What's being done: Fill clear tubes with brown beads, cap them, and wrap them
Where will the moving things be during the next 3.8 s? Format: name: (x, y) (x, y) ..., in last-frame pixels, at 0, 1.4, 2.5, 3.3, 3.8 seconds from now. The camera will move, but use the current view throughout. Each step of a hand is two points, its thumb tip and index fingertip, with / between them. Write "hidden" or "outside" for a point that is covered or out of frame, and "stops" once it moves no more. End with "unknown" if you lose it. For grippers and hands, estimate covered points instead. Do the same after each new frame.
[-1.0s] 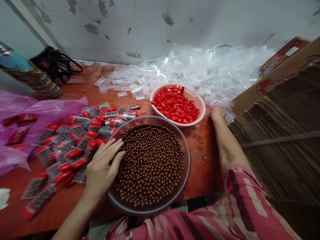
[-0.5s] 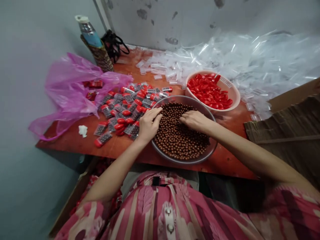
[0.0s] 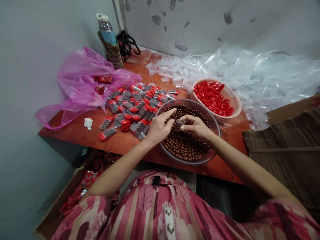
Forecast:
clear plastic tube: (178, 125) (185, 121) (183, 123) (188, 124) (184, 130)
red cap: hidden hidden (187, 118) (195, 121) (188, 129)
left hand: (173, 120)/(177, 109) (187, 121)/(186, 117) (185, 124)/(187, 119) (185, 126)/(189, 122) (184, 131)/(188, 127)

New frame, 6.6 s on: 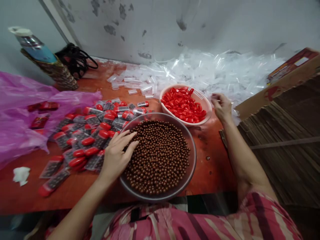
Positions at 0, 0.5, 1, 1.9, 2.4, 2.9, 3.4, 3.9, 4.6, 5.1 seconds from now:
clear plastic tube: (214, 99) (153, 150) (156, 138) (155, 144) (151, 143) (153, 142) (158, 139) (156, 143) (155, 138) (157, 146)
red cap: hidden hidden hidden hidden hidden (196, 100) (162, 131) (159, 141) (156, 135) (160, 141)
left hand: (136, 142)/(137, 134) (132, 141)/(136, 134) (141, 154)/(144, 137) (148, 155)/(153, 146) (146, 150)/(150, 142) (147, 150)/(150, 142) (147, 153)/(152, 143) (143, 157)/(149, 150) (140, 154)/(144, 141) (143, 156)/(148, 148)
right hand: (211, 101)/(209, 97) (151, 155)/(149, 158) (149, 153)/(149, 144) (162, 160)/(163, 155) (192, 105)/(193, 106) (193, 104)/(196, 104) (157, 146)/(159, 133) (152, 158)/(146, 150) (163, 146)/(158, 132) (146, 152)/(141, 155)

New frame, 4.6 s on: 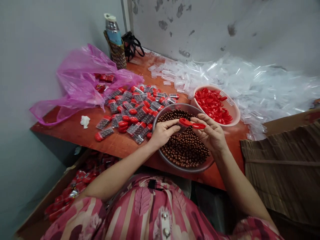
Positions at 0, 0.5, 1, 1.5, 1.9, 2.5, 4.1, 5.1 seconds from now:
clear plastic tube: (182, 125) (182, 132) (177, 129) (165, 132) (155, 136) (139, 141) stops
red cap: (186, 122) (187, 129) (182, 126) (171, 130) (162, 132) (148, 136) stops
clear plastic tube: hidden hidden hidden hidden hidden hidden (190, 141) (183, 135)
bunch of clear plastic tubes: hidden hidden hidden hidden (188, 88) (193, 88) (187, 122) (187, 122)
left hand: (181, 127)/(183, 121) (180, 132)/(185, 126) (176, 127)/(182, 122) (146, 109)/(148, 104) (145, 111)/(148, 104) (143, 113)/(146, 106) (153, 124)/(153, 117) (166, 133)/(170, 126)
right hand: (205, 125)/(200, 115) (188, 127)/(181, 129) (182, 123)/(176, 125) (187, 89)/(188, 79) (190, 92)/(187, 82) (189, 81)/(189, 78) (191, 142)/(188, 142) (182, 138)/(181, 132)

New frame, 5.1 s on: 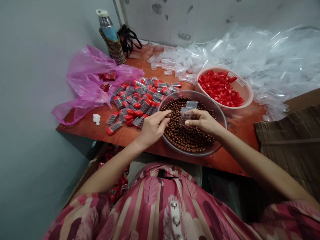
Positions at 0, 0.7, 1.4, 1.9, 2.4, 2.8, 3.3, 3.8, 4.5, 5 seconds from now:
clear plastic tube: (186, 120) (186, 113) (188, 115) (188, 115) (187, 116) (186, 115) (190, 117) (185, 116) (183, 120) (184, 121)
red cap: hidden hidden hidden hidden hidden (239, 88) (197, 113) (188, 113) (186, 119) (186, 119)
left hand: (168, 120)/(171, 112) (189, 117)/(190, 108) (189, 121)/(191, 113) (190, 119)/(190, 114) (189, 119)/(190, 114) (188, 119)/(189, 114) (189, 119)/(194, 112) (188, 121)/(192, 113) (185, 122)/(191, 117) (184, 124)/(188, 120)

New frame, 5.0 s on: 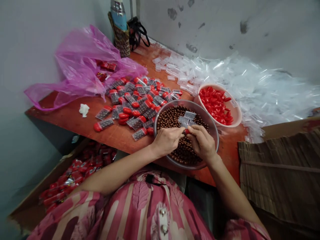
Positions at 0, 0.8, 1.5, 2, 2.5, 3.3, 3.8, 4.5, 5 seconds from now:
red cap: (186, 131) (189, 127) (187, 135) (191, 124) (191, 133) hidden hidden hidden hidden
clear plastic tube: hidden hidden hidden hidden hidden (185, 130) (186, 144) (180, 141) (186, 133)
left hand: (183, 135)/(188, 132) (185, 133)/(190, 127) (183, 137)/(189, 134) (185, 127)/(187, 120) (185, 134)/(192, 130) (159, 100)/(160, 85) (171, 142)/(175, 133) (170, 139)/(175, 133) (180, 138)/(184, 125)
right hand: (190, 136)/(187, 130) (193, 131)/(190, 124) (189, 139)/(185, 133) (210, 131)/(205, 119) (193, 132)/(186, 132) (192, 119)/(183, 117) (186, 144)/(187, 135) (183, 142)/(183, 146) (186, 139)/(186, 132)

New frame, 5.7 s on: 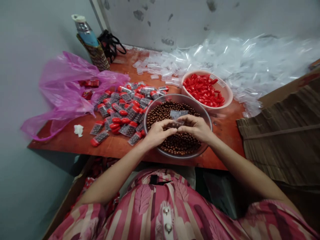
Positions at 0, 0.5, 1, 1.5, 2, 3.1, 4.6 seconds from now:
clear plastic tube: (175, 125) (174, 125) (177, 128) (169, 125) (166, 121) (169, 123) (173, 127)
left hand: (176, 131)/(177, 124) (175, 130)/(178, 125) (174, 129)/(179, 125) (167, 125)/(169, 121) (164, 122)/(165, 116) (167, 124)/(168, 118) (170, 130)/(176, 124)
right hand: (178, 130)/(176, 122) (182, 123)/(181, 114) (211, 100)/(210, 98) (171, 88)/(168, 89) (182, 125)/(178, 117) (215, 97)/(214, 92) (175, 130)/(175, 123)

